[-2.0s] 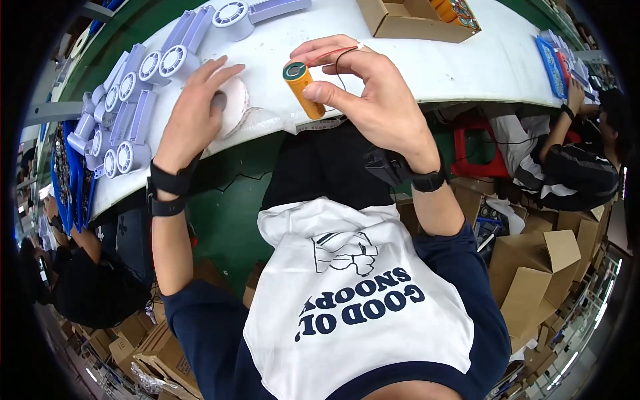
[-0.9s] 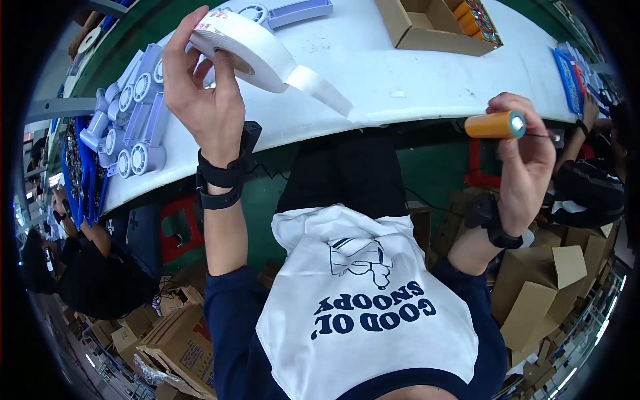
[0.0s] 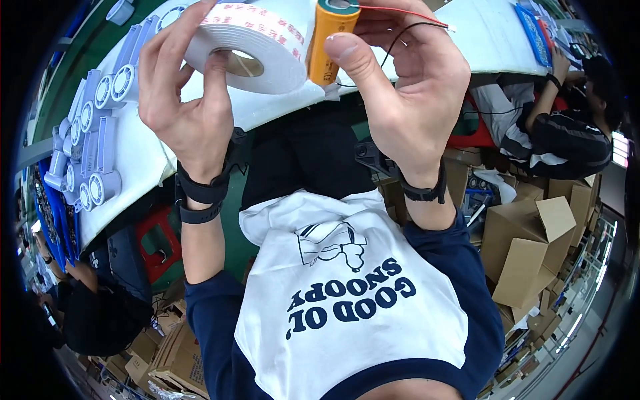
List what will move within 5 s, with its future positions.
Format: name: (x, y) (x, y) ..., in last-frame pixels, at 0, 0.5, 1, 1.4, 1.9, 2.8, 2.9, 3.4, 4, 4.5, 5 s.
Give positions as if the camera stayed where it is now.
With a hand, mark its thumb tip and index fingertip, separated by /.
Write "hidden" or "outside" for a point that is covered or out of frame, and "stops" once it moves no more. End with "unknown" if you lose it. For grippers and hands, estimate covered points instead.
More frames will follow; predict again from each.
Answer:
white foam tape roll: (245, 50) (248, 56) (215, 102) stops
orange battery with wires: (331, 42) (370, 34) (409, 11) (373, 21) (326, 1) (263, 34) (264, 37) (252, 36) (284, 40) outside outside
lavender handheld fan housing: (177, 16) (177, 16) (203, 8) (258, 37) (263, 37) (237, 39) (236, 40) (235, 41) (253, 35) outside outside
left hand: (216, 49)/(209, 6) (221, 67)/(228, 20) (192, 26)/(202, 2) (232, 45)/(242, 34) (249, 46)/(247, 37) (235, 22)/(229, 21) (236, 21)/(229, 20) (237, 21)/(230, 19) (230, 38)/(241, 18) (177, 2)/outside outside
right hand: (316, 31)/outside (353, 33)/outside (393, 57)/(423, 1) (367, 55)/(386, 9) (334, 36)/outside (288, 41)/(278, 23) (282, 39)/(277, 23) (262, 33)/(260, 26) (284, 42)/(292, 30) outside outside

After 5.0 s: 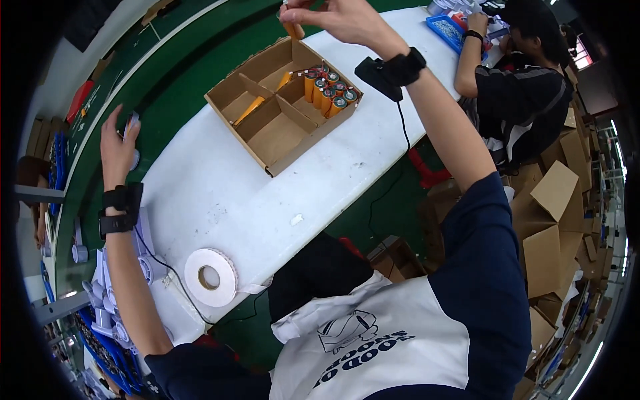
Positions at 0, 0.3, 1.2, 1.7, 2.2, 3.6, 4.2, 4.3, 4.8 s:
white foam tape roll: (210, 277) (210, 277) (210, 277) (204, 260) (175, 231) (227, 239) (208, 255) (207, 255) (218, 268)
orange battery with wires: (147, 169) (111, 196) hidden hidden hidden hidden hidden hidden hidden
orange battery with wires: (292, 22) (256, 125) (270, 239) (271, 267) (295, 266) (266, 219) (273, 219) (264, 216) (333, 196)
lavender handheld fan housing: (131, 140) (106, 261) stops
left hand: (134, 124)/(120, 108) (265, 142)/(248, 94) (241, 256)/(259, 243) (193, 254)/(186, 229) (175, 233)/(152, 222) (211, 238)/(179, 222) (200, 255)/(166, 247) (198, 257)/(166, 244) (172, 248)/(158, 230)
right hand: (283, 17)/(282, 15) (227, 77)/(227, 75) (263, 264)/(245, 239) (258, 269)/(245, 260) (284, 274)/(269, 262) (260, 251)/(264, 214) (258, 254)/(254, 216) (257, 240)/(251, 204) (335, 215)/(315, 162)

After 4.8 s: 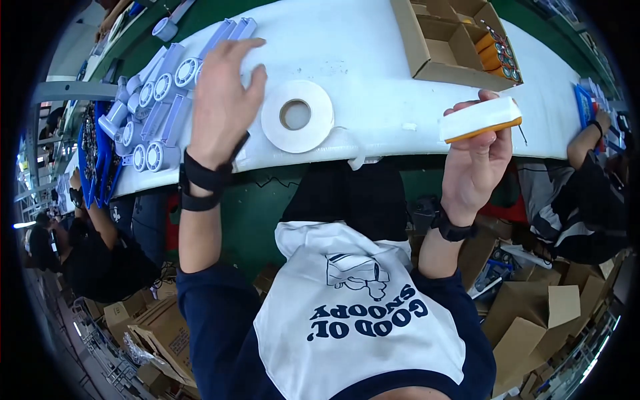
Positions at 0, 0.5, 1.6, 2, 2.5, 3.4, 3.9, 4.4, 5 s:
orange battery with wires: (483, 126) (459, 127) (321, 69) (327, 79) (327, 68) outside outside outside outside
orange battery with wires: hidden hidden hidden hidden hidden (461, 15) outside outside outside
lavender handheld fan housing: (238, 35) (309, 66) (301, 72) (304, 76) (310, 65) outside (247, 7) outside outside
left hand: (264, 68)/(263, 45) (290, 75)/(296, 66) (302, 57)/(301, 45) (298, 55)/(296, 49) (299, 54)/(301, 46) outside (264, 13)/(231, 15) outside (304, 47)/(295, 34)
right hand: (488, 137)/(486, 90) (449, 144)/(465, 99) (331, 72)/(324, 52) (324, 68)/(331, 54) (397, 66)/(394, 45) (483, 104)/(500, 88) (439, 42)/(448, 46) outside (298, 6)/outside

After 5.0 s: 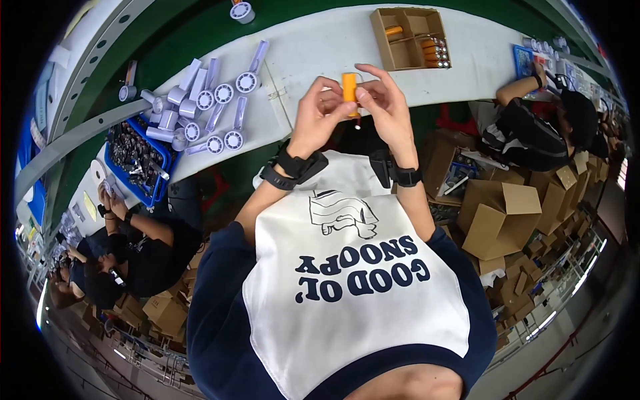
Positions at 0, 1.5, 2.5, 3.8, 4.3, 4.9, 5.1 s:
white foam tape roll: (328, 103) (328, 103) (276, 33) (356, 61) (345, 97) (319, 94) (319, 94)
orange battery with wires: (349, 94) (360, 80) (397, 134) (435, 80) (432, 57) (417, 76) (413, 82)
lavender handheld fan housing: (250, 73) (289, 65) (274, 68) (274, 68) (274, 68) (284, 64) (285, 61)
left hand: (351, 103)/(341, 89) (283, 78)/(294, 65) (266, 34)/(253, 9) (328, 48)/(349, 18) (331, 87)/(350, 62) (280, 72)/(282, 59) (283, 73)/(285, 62)
right hand: (353, 95)/(352, 71) (363, 72)/(356, 64) (406, 120)/(397, 110) (416, 78)/(442, 47) (435, 59)/(465, 46) (415, 80)/(435, 59) (408, 86)/(427, 63)

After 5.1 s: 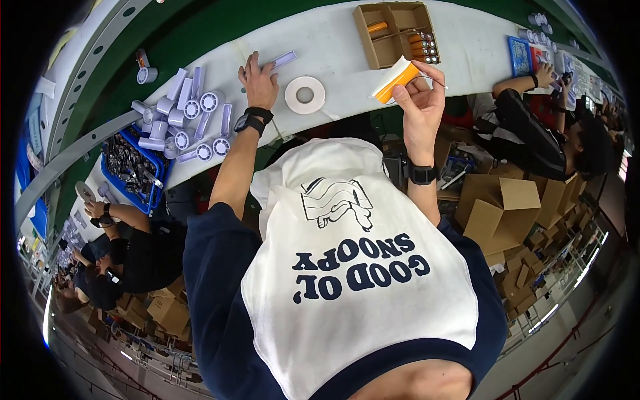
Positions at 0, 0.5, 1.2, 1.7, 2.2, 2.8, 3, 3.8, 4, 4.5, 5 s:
orange battery with wires: (397, 83) (360, 87) (292, 68) (292, 68) (293, 73) (293, 74) (290, 73) (297, 76) (296, 76) (255, 24) outside
lavender handheld fan housing: (274, 63) (284, 72) (283, 74) (282, 75) (282, 74) (280, 75) (281, 72) (283, 76) (282, 76) (240, 33) (204, 10)
left hand: (272, 75)/(274, 64) (285, 77)/(285, 73) (277, 66)/(274, 62) (278, 68)/(278, 60) (279, 67)/(279, 59) (279, 71)/(276, 66) (279, 69)/(276, 64) (281, 76)/(276, 62) (278, 76)/(273, 66) (240, 44)/(232, 39) (229, 32)/(218, 28)
right hand: (393, 87)/(414, 62) (361, 90)/(376, 63) (301, 69)/(293, 59) (301, 69)/(293, 61) (303, 73)/(294, 68) (292, 78)/(293, 69) (294, 77)/(297, 66) (338, 68)/(330, 61) (349, 87)/(339, 80) (367, 126)/(365, 116) (344, 147)/(340, 140)

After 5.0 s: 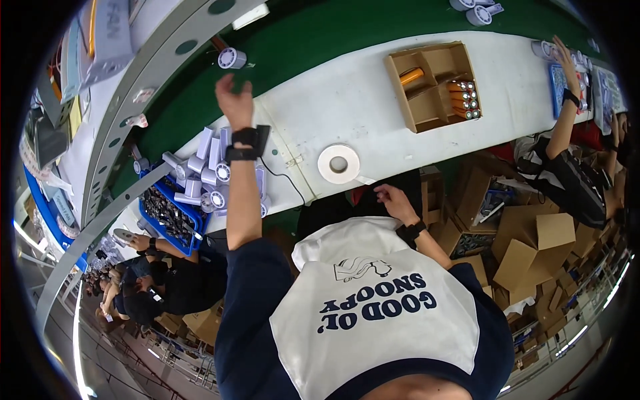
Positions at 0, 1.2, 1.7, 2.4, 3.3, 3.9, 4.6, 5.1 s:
pair of lavender fan housings: hidden (234, 15) (234, 15) (196, 4) (261, 140) (280, 155) stops
pair of lavender fan housings: (477, 10) (477, 10) (477, 10) (477, 10) outside outside (333, 98) (329, 113)
left hand: (250, 82)/(238, 78) (313, 136)/(304, 119) (268, 98)/(252, 84) (205, 20)/(187, 19) (287, 138)/(242, 145) (297, 178)/(270, 175) (304, 154)/(292, 141) (315, 174)/(307, 166)
right hand: (379, 195)/(375, 187) (328, 137)/(326, 128) (357, 173)/(351, 161) (459, 200)/(458, 171) (500, 143)/(492, 134) (426, 3)/outside (351, 101)/(339, 69) (445, 77)/(450, 65)

